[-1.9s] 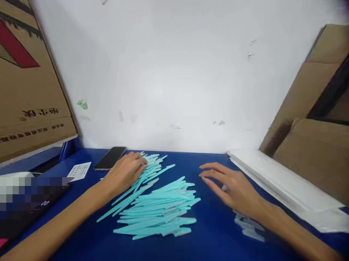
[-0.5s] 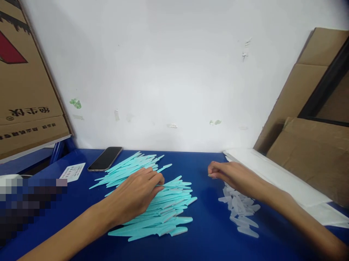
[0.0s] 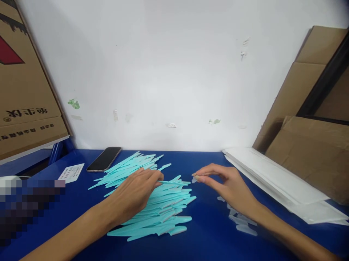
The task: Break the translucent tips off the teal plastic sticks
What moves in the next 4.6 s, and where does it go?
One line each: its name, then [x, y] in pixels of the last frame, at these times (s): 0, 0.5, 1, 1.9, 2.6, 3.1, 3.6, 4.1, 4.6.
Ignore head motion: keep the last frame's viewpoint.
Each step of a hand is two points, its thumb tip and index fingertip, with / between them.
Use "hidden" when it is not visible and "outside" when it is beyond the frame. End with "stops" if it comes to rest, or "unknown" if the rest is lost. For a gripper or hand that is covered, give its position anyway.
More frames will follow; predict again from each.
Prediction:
teal plastic stick: [160, 182] [161, 182] [161, 182] [163, 187] [163, 181] [164, 184] [167, 193] [135, 156] hidden
translucent plastic tip: [195, 179] [194, 180] [194, 180] [192, 189] [194, 182] [192, 185] [189, 194] [152, 150] hidden
left hand: [159, 181]/[159, 186] [160, 182]/[161, 185] [161, 184]/[163, 186] [163, 189]/[167, 191] [160, 181]/[166, 181] [162, 187]/[168, 186] [166, 194]/[176, 190] [137, 157]/[138, 157] [147, 169]/[146, 173]
right hand: [198, 178]/[195, 178] [197, 178]/[195, 177] [197, 176]/[202, 186] [193, 186]/[196, 193] [196, 182]/[198, 187] [196, 184]/[198, 190] [194, 193]/[195, 198] [217, 166]/[221, 168] [221, 176]/[230, 181]

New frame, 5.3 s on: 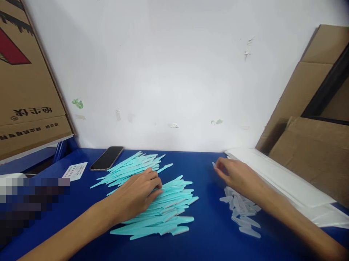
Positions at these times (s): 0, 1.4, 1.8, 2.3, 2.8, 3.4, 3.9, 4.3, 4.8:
teal plastic stick: [158, 188] [165, 185] [164, 192] [152, 171] hidden hidden hidden hidden hidden
translucent plastic tip: [214, 165] [190, 184] [187, 195] [176, 171] hidden hidden hidden hidden hidden
translucent plastic tip: hidden hidden hidden hidden hidden hidden [216, 192] [195, 182] [190, 189]
left hand: [162, 189]/[159, 194] [166, 188]/[171, 187] [164, 193]/[168, 198] [157, 173]/[158, 174] [151, 174]/[153, 172] [160, 188]/[159, 189] [158, 186]/[158, 191] [161, 183]/[163, 184] [165, 191]/[170, 192]
right hand: [216, 167]/[218, 171] [193, 186]/[194, 187] [191, 199]/[195, 203] [197, 182]/[193, 177] [202, 179]/[197, 177] [221, 181]/[220, 180] [218, 188]/[219, 194] [200, 185]/[193, 183] [198, 194]/[188, 190]

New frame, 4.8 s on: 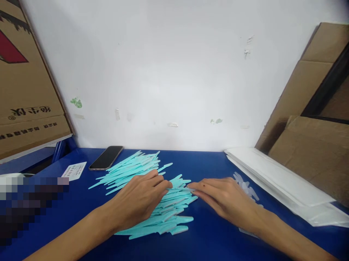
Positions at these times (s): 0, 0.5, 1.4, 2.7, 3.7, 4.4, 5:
teal plastic stick: [162, 188] [162, 197] [124, 164] hidden hidden hidden hidden
translucent plastic tip: [189, 188] [183, 198] hidden hidden hidden hidden hidden
teal plastic stick: hidden hidden hidden [160, 185] [163, 183] [166, 191] [165, 201]
translucent plastic tip: hidden hidden hidden [223, 186] [192, 182] [190, 191] [186, 202]
left hand: [164, 191]/[169, 191] [164, 201]/[178, 200] [141, 160]/[141, 162] [163, 185]/[163, 188] [165, 185]/[166, 187] [171, 196]/[174, 196] [166, 203]/[174, 207]
right hand: [197, 194]/[187, 189] [198, 206]/[185, 199] [203, 189]/[189, 183] [223, 188]/[221, 187] [199, 186]/[188, 179] [197, 193]/[189, 192] [193, 206]/[188, 204]

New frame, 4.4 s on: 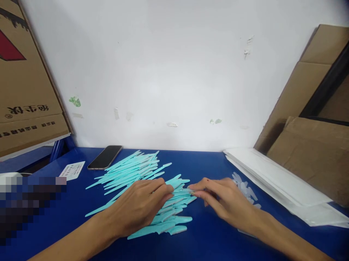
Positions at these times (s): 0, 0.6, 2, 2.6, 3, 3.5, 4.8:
teal plastic stick: [165, 191] [164, 201] hidden hidden hidden hidden hidden
translucent plastic tip: [189, 191] [185, 202] hidden hidden hidden hidden hidden
teal plastic stick: hidden hidden hidden [158, 188] [158, 186] [162, 188] [162, 195]
translucent plastic tip: hidden hidden [210, 181] [197, 180] [195, 182] [192, 186] [185, 197]
left hand: [170, 196]/[173, 196] [165, 203]/[173, 207] [159, 188]/[159, 191] [158, 190]/[158, 193] [158, 184]/[158, 189] [162, 189]/[165, 191] [170, 200]/[175, 202]
right hand: [196, 193]/[188, 192] [192, 206]/[187, 204] [212, 179]/[215, 187] [201, 181]/[196, 181] [199, 185]/[194, 182] [197, 189]/[192, 184] [195, 204]/[190, 201]

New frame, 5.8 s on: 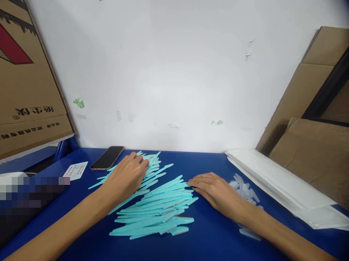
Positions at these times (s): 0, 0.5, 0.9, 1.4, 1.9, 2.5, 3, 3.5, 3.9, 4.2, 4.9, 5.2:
teal plastic stick: hidden [157, 185] [161, 176] [159, 175] [164, 177] [165, 185] [156, 177] [122, 165] hidden hidden hidden hidden
translucent plastic tip: hidden hidden hidden [232, 183] [198, 179] [191, 187] [180, 178] hidden hidden hidden hidden hidden
left hand: [145, 167]/[145, 170] [157, 186]/[171, 185] [142, 178]/[161, 177] [149, 175]/[165, 175] [160, 177]/[165, 177] [161, 186]/[171, 186] [155, 176]/[168, 176] [136, 161]/[134, 168] [162, 186]/[162, 186] [159, 186]/[160, 190] stops
right hand: [195, 190]/[186, 187] [206, 183]/[191, 184] [224, 181]/[219, 176] [229, 179]/[230, 181] [204, 182]/[194, 177] [202, 193]/[188, 186] [200, 190]/[188, 180] [203, 187]/[191, 184] [202, 182]/[191, 179] [200, 185]/[195, 183] [236, 169]/[240, 172] [240, 177]/[245, 180]

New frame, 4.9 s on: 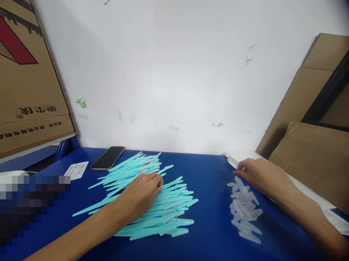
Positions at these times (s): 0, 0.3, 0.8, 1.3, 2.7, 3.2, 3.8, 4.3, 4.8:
teal plastic stick: [155, 188] [156, 187] [157, 186] [161, 181] [167, 184] [167, 186] [167, 187] [167, 189] [145, 162]
translucent plastic tip: [238, 181] [238, 180] [224, 174] [200, 178] [197, 186] [195, 189] [192, 189] [190, 191] [167, 159]
left hand: [159, 186]/[160, 191] [158, 186]/[160, 191] [160, 185]/[161, 189] [162, 181]/[164, 184] [169, 184]/[174, 183] [165, 186]/[173, 187] [169, 189]/[176, 189] [169, 195]/[178, 190] [150, 163]/[152, 162]
right hand: [236, 171]/[240, 174] [240, 179]/[245, 183] [228, 174]/[232, 180] [205, 183]/[208, 186] [203, 190]/[206, 196] [208, 188]/[204, 196] [202, 192]/[195, 194] [203, 194]/[195, 195] [203, 185]/[195, 179]

